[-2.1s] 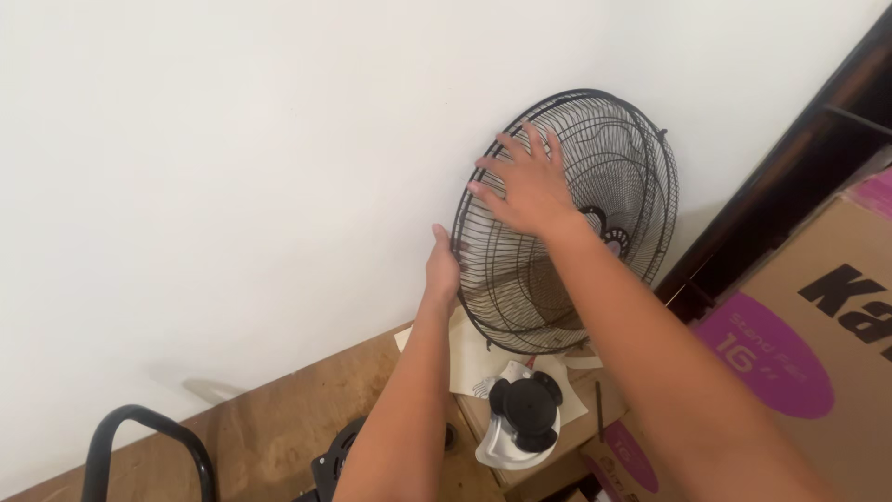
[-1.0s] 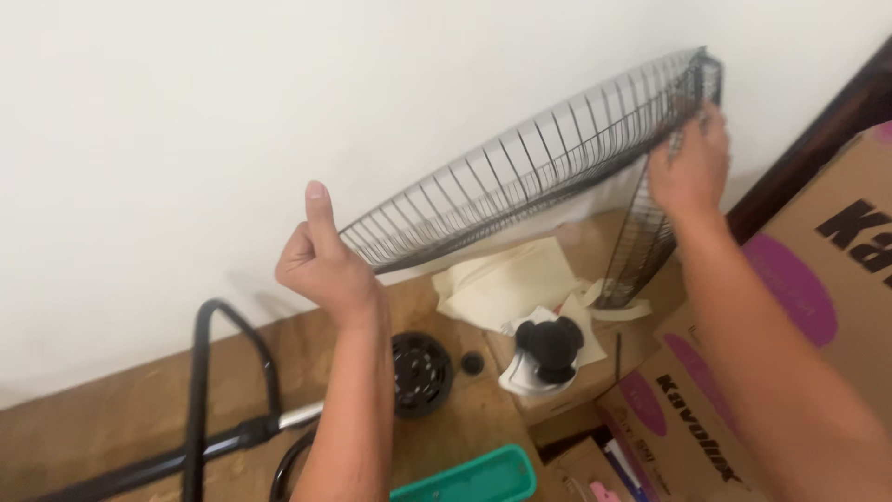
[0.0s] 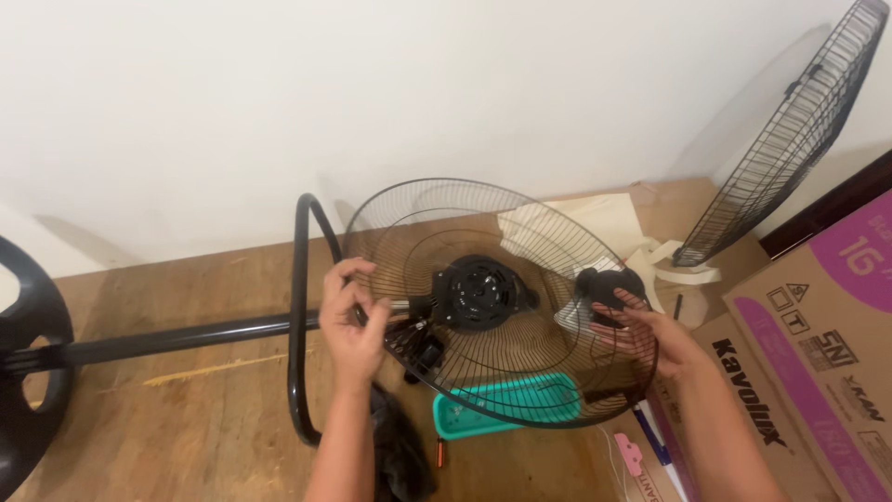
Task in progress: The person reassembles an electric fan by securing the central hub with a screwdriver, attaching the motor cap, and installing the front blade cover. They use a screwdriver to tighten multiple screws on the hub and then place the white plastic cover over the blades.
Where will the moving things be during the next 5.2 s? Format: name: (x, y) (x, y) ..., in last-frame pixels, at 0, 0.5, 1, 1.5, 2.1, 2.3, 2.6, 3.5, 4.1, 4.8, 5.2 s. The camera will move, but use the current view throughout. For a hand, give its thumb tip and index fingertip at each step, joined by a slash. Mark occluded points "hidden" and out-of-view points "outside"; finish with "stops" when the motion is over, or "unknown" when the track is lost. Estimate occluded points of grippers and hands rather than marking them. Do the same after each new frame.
black wire rear fan grille: (491, 296) (480, 304) (487, 304) (490, 311) (449, 307) (447, 306) (447, 303) (443, 305) stops
black fan stand with motor: (265, 326) (265, 326) (265, 326) (262, 335) (222, 334) (220, 333) stops
left hand: (385, 303)/(366, 316) (399, 331)/(376, 331) (359, 305)/(332, 296) (319, 328)/(286, 284) (272, 295)/(248, 264) (267, 301)/(247, 265) (269, 306)/(245, 266) (267, 306)/(244, 266) (269, 300)/(243, 268) (270, 304)/(244, 267) (382, 303)/(360, 268)
right hand: (626, 309)/(614, 290) (597, 335)/(604, 311) (579, 330)/(638, 312) (474, 343)/(499, 294) (429, 338)/(451, 300) (423, 333)/(450, 299) (419, 331)/(451, 295) (430, 343)/(476, 284) (431, 341)/(468, 276) stops

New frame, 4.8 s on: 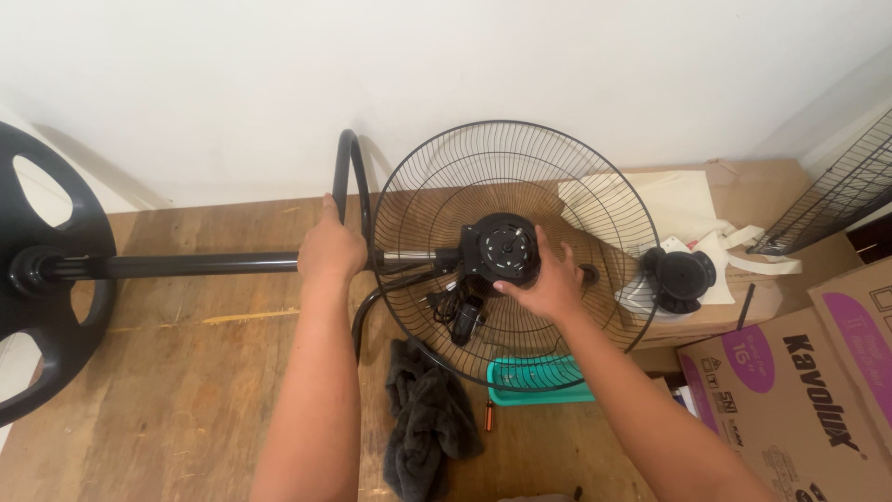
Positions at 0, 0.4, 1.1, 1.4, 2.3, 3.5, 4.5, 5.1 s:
left hand: (349, 231)/(323, 193) (460, 240)/(440, 202) (504, 273)/(478, 243) (508, 273)/(488, 243) (551, 331)/(540, 337) (537, 425)/(519, 413) (521, 410)/(519, 393) (485, 416)/(483, 412)
right hand: (496, 289)/(539, 228) (494, 289)/(537, 225) (503, 279)/(541, 225) (506, 277)/(540, 225) (549, 327)/(551, 321) (575, 372)/(582, 365) (572, 378)/(578, 372) (631, 363)/(634, 357)

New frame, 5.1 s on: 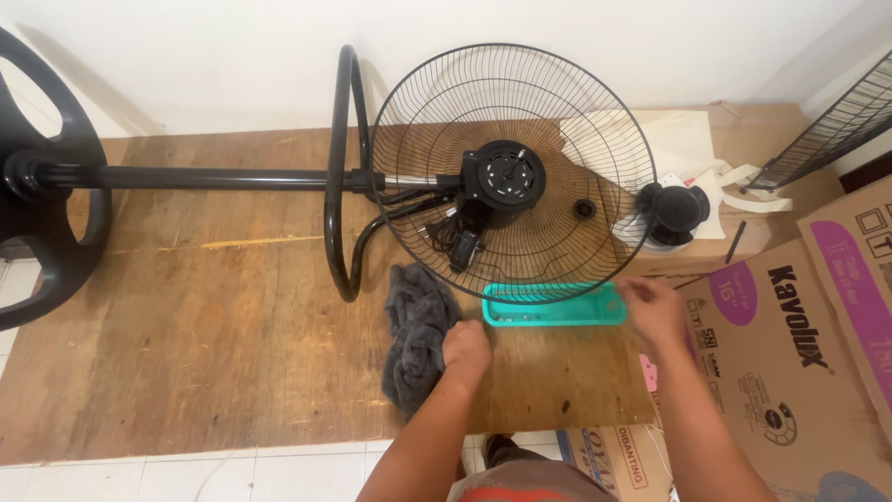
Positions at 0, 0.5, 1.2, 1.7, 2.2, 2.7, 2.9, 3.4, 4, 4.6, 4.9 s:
orange-handled screwdriver: (467, 332) (466, 331) (439, 211) (477, 147) stops
small silver screw: (620, 284) (642, 206) (542, 169) (535, 181) (528, 188) (517, 194) stops
left hand: (478, 339)/(476, 336) (481, 354)/(458, 339) (474, 249)/(432, 264) (499, 191)/(470, 176) (503, 194)/(461, 151) (504, 196)/(466, 156) (503, 196)/(462, 156) (501, 196)/(461, 155) (502, 198)/(464, 158) (501, 199)/(464, 164) (499, 184)/(460, 171)
right hand: (620, 287)/(624, 282) (645, 210)/(646, 203) (546, 174)/(546, 171) (536, 186)/(539, 181) (529, 192)/(531, 187) (520, 202)/(521, 194) (521, 200)/(522, 193) (517, 202)/(521, 198) (518, 204)/(520, 200) (516, 201)/(517, 196) (516, 197)/(519, 197)

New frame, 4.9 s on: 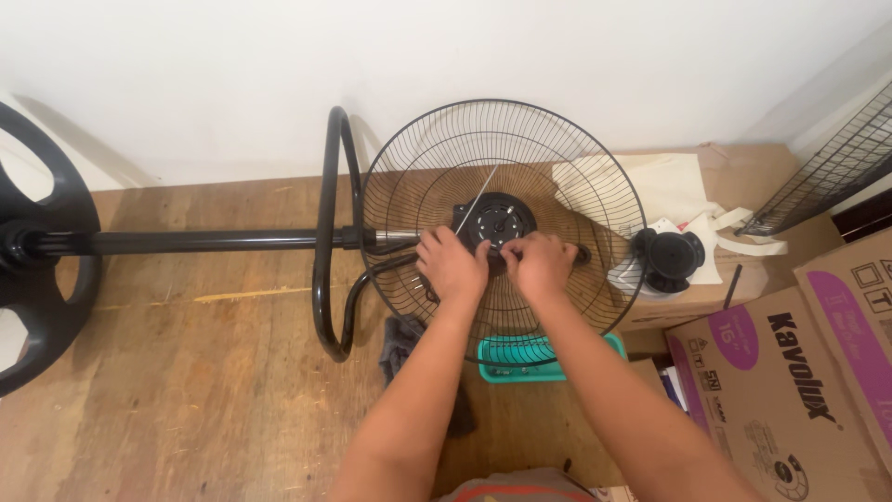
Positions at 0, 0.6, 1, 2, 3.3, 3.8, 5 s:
orange-handled screwdriver: (464, 219) (446, 236) (452, 241) (496, 243) (515, 234) (517, 236) (519, 241)
left hand: (488, 244)/(449, 233) (442, 249)/(431, 243) (459, 232)/(441, 235) (509, 234)/(491, 234) (528, 218)/(514, 213) (535, 222)/(515, 218) (532, 224)/(524, 222)

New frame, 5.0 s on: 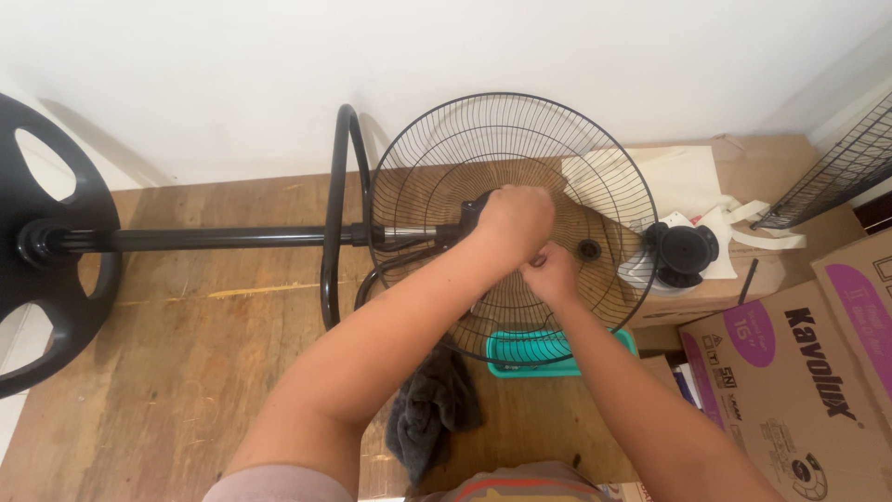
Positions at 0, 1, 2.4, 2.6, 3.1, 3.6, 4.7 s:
orange-handled screwdriver: (525, 233) (522, 233) (512, 238) (514, 241) (501, 239) (546, 384) (571, 413)
left hand: (538, 216)/(530, 214) (537, 209)/(536, 211) (529, 203)/(527, 205) (535, 217)/(532, 216) (483, 246)/(477, 243) (530, 395)/(521, 399) (556, 419)/(543, 429)
right hand: (519, 261)/(529, 259) (512, 256)/(524, 254) (513, 255)/(518, 250) (514, 259)/(518, 251) (554, 254)/(567, 232) (559, 352)/(558, 347) (606, 347)/(607, 337)

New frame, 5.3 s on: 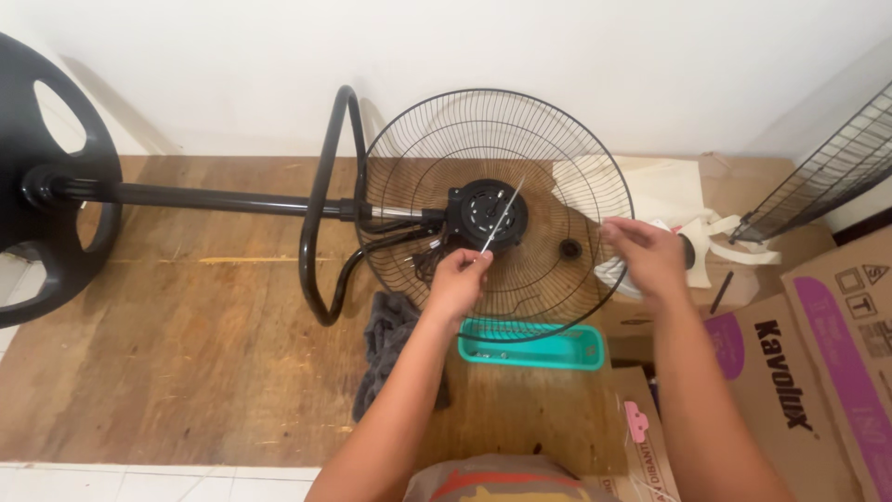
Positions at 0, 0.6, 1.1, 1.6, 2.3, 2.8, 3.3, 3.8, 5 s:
orange-handled screwdriver: (491, 237) (469, 202) (455, 198) (458, 197) (458, 196) (457, 196) (456, 196) (458, 196) (513, 185)
small silver screw: (604, 223) (528, 212) (521, 210) (519, 213) (519, 212) (518, 212) (515, 213) (513, 207) (524, 215)
left hand: (489, 254)/(488, 262) (471, 208)/(466, 216) (458, 208)/(461, 217) (459, 208)/(461, 216) (458, 207)/(461, 215) (458, 209)/(460, 217) (458, 208)/(459, 216) (459, 207)/(459, 217) (529, 167)/(515, 161)
right hand: (610, 228)/(608, 220) (531, 213)/(532, 209) (524, 211)/(526, 209) (522, 216)/(525, 212) (524, 214)/(525, 211) (522, 215)/(523, 212) (518, 213)/(524, 209) (516, 208)/(517, 205) (523, 218)/(527, 212)

